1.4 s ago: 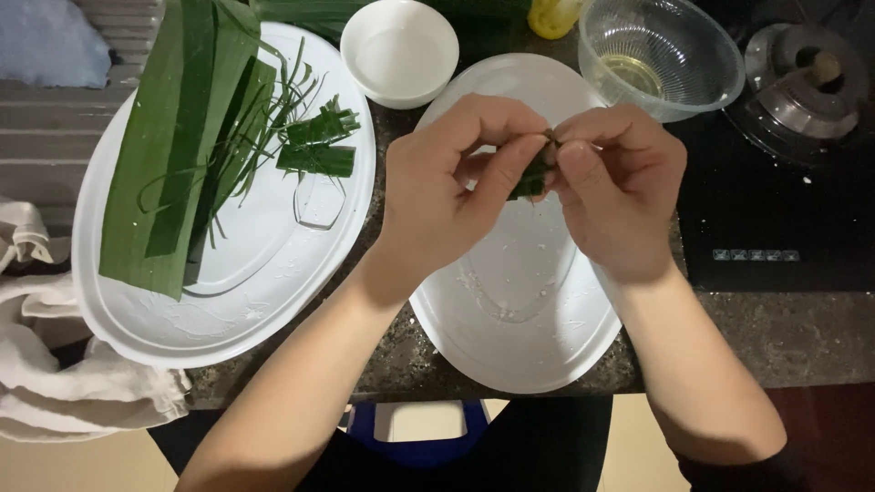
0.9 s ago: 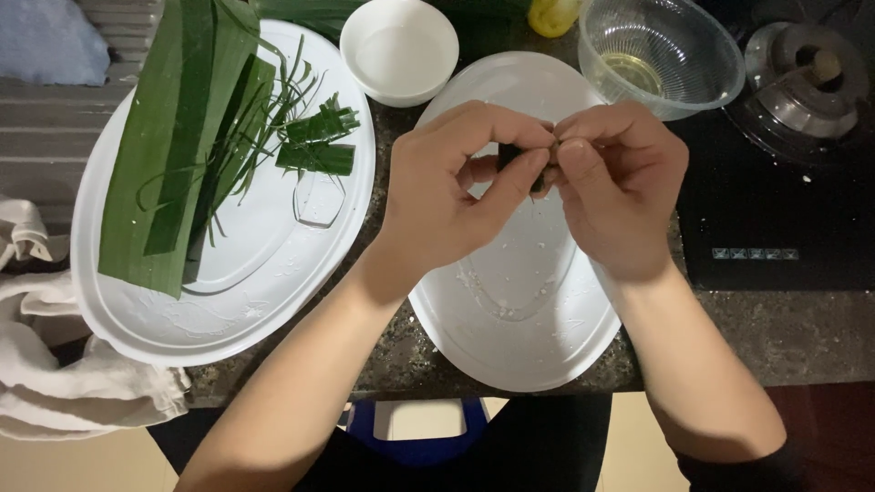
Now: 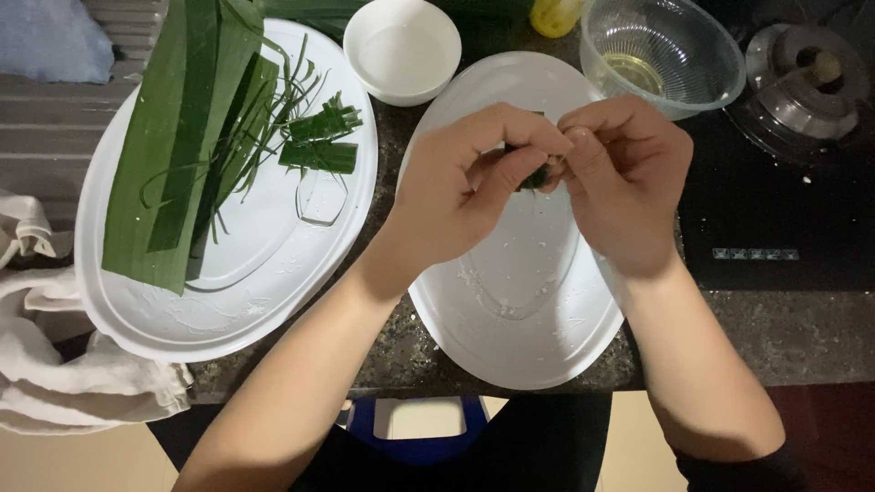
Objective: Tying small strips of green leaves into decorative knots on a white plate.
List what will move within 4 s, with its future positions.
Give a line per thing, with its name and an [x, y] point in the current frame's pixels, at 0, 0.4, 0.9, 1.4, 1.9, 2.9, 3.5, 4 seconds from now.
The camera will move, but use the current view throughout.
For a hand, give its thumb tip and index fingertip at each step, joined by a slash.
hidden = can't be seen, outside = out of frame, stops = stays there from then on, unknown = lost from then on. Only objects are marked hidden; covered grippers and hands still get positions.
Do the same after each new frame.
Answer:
small folded green leaf packet with tie: [529, 159] [528, 154] [515, 147] [504, 145] [515, 146] [555, 108] [558, 112] [562, 136]
left hand: [538, 149]/[564, 147] [543, 150]/[546, 153] [498, 121]/[502, 115] [480, 106]/[484, 104] [509, 113]/[510, 123] [533, 136]/[544, 126] [525, 138]/[542, 119] [533, 158]/[551, 149]
right hand: [575, 136]/[562, 136] [569, 144]/[557, 138] [574, 165]/[562, 171] [579, 154]/[572, 168] [534, 154]/[533, 123] [619, 82]/[568, 74] [585, 126]/[571, 113] [573, 144]/[607, 84]

